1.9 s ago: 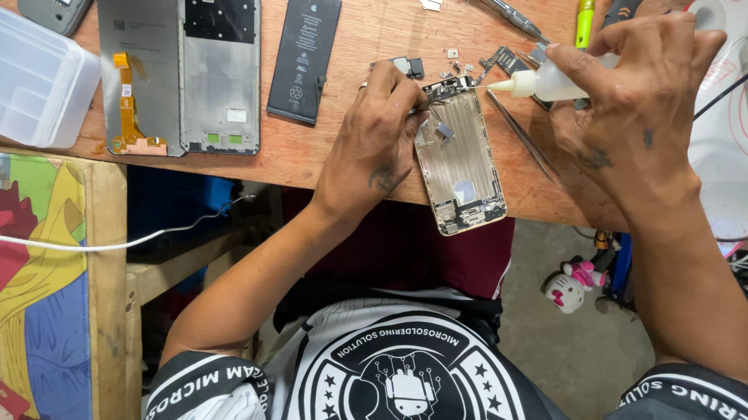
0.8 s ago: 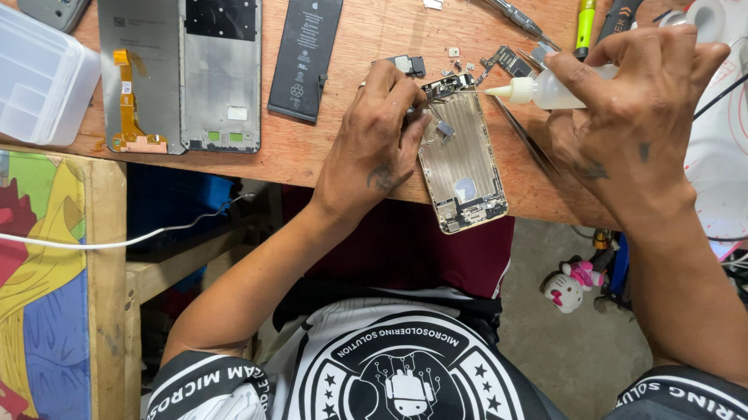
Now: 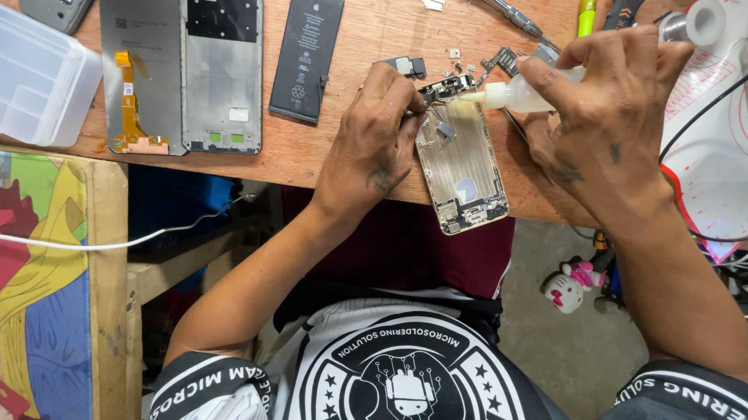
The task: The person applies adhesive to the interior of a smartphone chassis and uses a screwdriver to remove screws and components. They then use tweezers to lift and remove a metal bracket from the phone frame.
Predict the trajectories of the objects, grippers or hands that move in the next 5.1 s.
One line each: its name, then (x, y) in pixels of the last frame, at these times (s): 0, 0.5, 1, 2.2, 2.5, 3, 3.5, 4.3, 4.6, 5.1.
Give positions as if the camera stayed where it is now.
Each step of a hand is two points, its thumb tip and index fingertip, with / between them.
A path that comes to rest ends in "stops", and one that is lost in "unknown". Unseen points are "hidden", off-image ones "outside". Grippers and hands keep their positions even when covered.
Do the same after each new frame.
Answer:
gold smartphone chassis: (460, 156) (460, 162) (457, 164) (453, 164) (449, 164) (450, 163) (448, 167) stops
translucent needle-tip squeeze bottle: (532, 93) (524, 87) (513, 86) (657, 48) (646, 108) (615, 126) stops
left hand: (419, 119)/(417, 111) (422, 119)/(414, 114) (428, 120)/(409, 107) (429, 135)/(428, 83) (419, 133)/(425, 87) (421, 130)/(421, 82) (423, 136)/(418, 56) (422, 138)/(414, 65) stops
right hand: (565, 120)/(541, 84) (568, 118)/(536, 79) (551, 111)/(524, 83) (621, 93)/(669, 50) (601, 130)/(655, 104) (621, 136)/(715, 111) (439, 125)/(432, 86) (435, 117)/(436, 100) stops

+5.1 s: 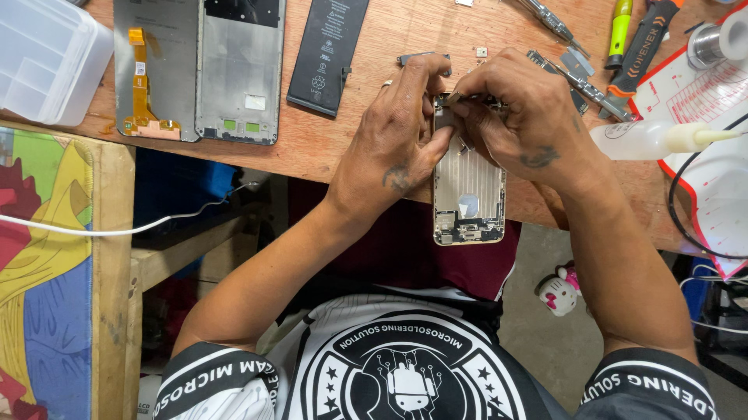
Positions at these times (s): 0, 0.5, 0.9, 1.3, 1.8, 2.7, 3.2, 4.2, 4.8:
gold smartphone chassis: (469, 170) (466, 169) (464, 168) (456, 168) stops
left hand: (452, 135)/(451, 66) (445, 129)/(448, 65) (443, 121)/(455, 88) (448, 108)/(453, 96) (445, 104)/(451, 95) (441, 101)/(439, 97) (439, 102)/(439, 98) stops
right hand: (461, 111)/(466, 99) (471, 105)/(470, 92) (472, 101)/(468, 82) (493, 111)/(495, 91) (478, 107)/(483, 105) (476, 134)/(492, 120) (467, 138)/(487, 134) (467, 121)/(485, 116) (464, 119)/(478, 104)

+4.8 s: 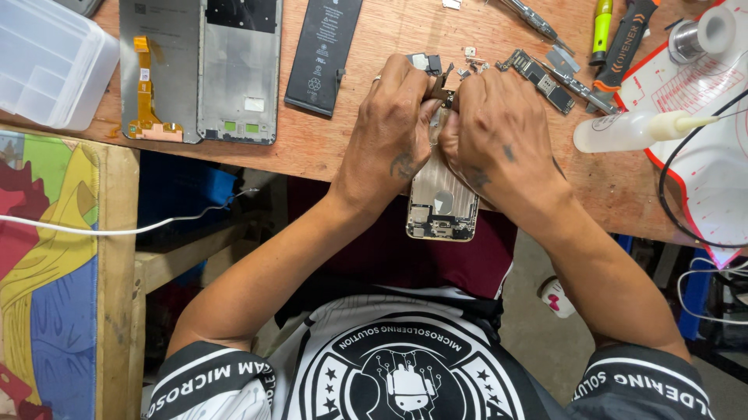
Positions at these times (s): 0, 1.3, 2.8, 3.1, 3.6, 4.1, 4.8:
gold smartphone chassis: (445, 170) (452, 166) (449, 160) (443, 155) (437, 162) stops
left hand: (429, 103)/(428, 101) (428, 102)/(430, 101) (434, 116)/(443, 57) (435, 103)/(440, 69) (437, 99)/(445, 76) stops
right hand: (454, 117)/(468, 102) (528, 46)/(530, 48) (452, 100)/(466, 92) (453, 98)/(468, 86) (457, 90)/(467, 86) (460, 89)/(469, 86) (463, 88)/(471, 89)

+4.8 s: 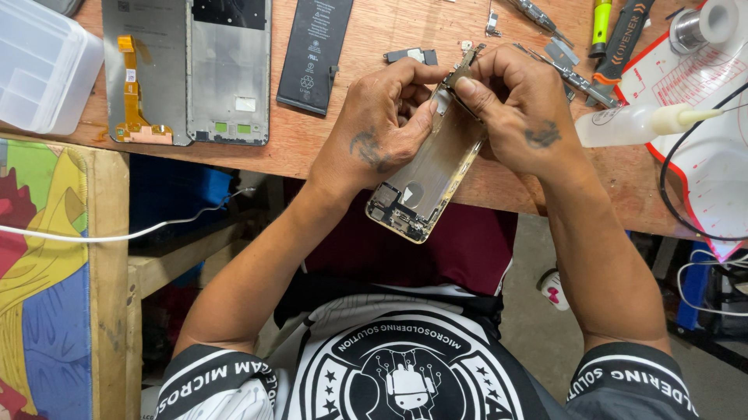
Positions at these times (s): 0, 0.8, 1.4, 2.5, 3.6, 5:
right hand: (460, 85)/(468, 86) (463, 98)/(470, 89) (464, 99)/(471, 95) (462, 89)/(477, 86) (465, 96)/(471, 95) (481, 100)/(489, 105)

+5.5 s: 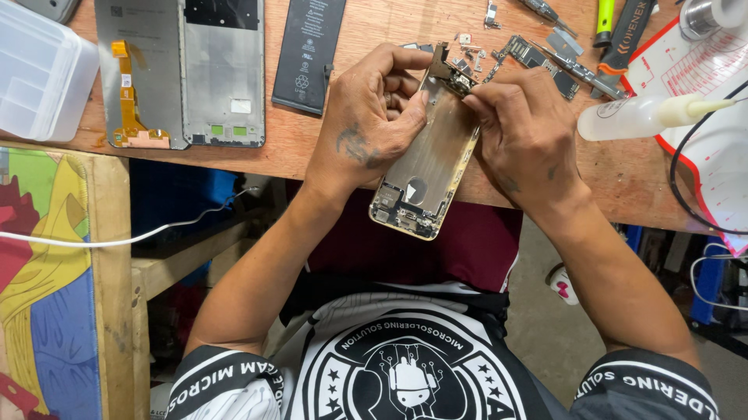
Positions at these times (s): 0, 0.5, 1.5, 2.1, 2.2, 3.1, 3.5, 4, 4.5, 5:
left hand: (426, 93)/(435, 62) (427, 94)/(431, 63) (426, 95)/(430, 62) (426, 93)/(428, 59) (426, 92)/(429, 59) (430, 92)/(434, 60) (431, 94)/(439, 60) (431, 96)/(440, 68) (429, 101)/(441, 78) (431, 103)/(444, 82)
right hand: (466, 96)/(485, 96) (476, 103)/(498, 94) (488, 97)/(493, 95) (474, 105)/(494, 83) (468, 111)/(493, 84) (476, 99)/(487, 95) (443, 97)/(470, 66) (452, 85)/(464, 78) (457, 97)/(466, 88) (465, 95)/(466, 87)

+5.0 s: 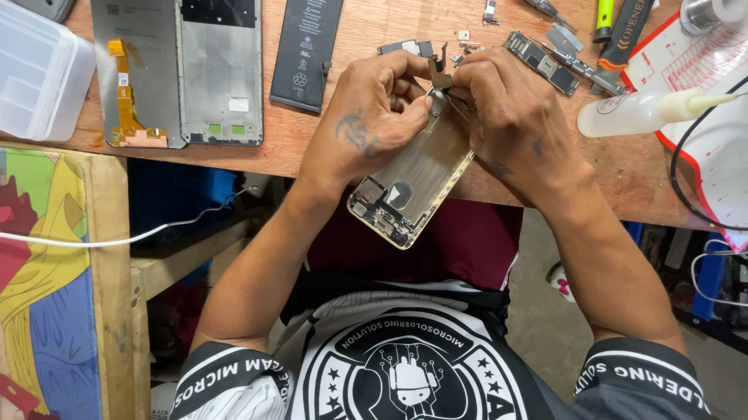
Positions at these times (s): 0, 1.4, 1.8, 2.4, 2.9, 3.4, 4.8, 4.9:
gold smartphone chassis: (420, 167) (420, 157) (430, 158) (438, 163) (450, 155) (428, 144) (424, 145) (422, 146)
silver screwdriver with red cap: (588, 73) (588, 73) (588, 73) (588, 73) (588, 73) (588, 73) (599, 97) (556, 95)
metal tweezers: hidden hidden (550, 118) (539, 128) (547, 143) (547, 143) (547, 143) hidden
left hand: (430, 99)/(443, 78) (430, 92)/(444, 64) (431, 104)/(446, 80) (416, 133)/(433, 110) (472, 208)/(446, 78) (429, 189)/(451, 99) (446, 187)/(451, 111) (446, 189)/(448, 112)
right hand: (464, 91)/(465, 82) (478, 137)/(470, 98) (544, 149)/(558, 122) (537, 151)/(551, 129) (631, 170)/(645, 166) (686, 131)/(693, 125) (568, 113)/(645, 63) (527, 99)/(598, 41)

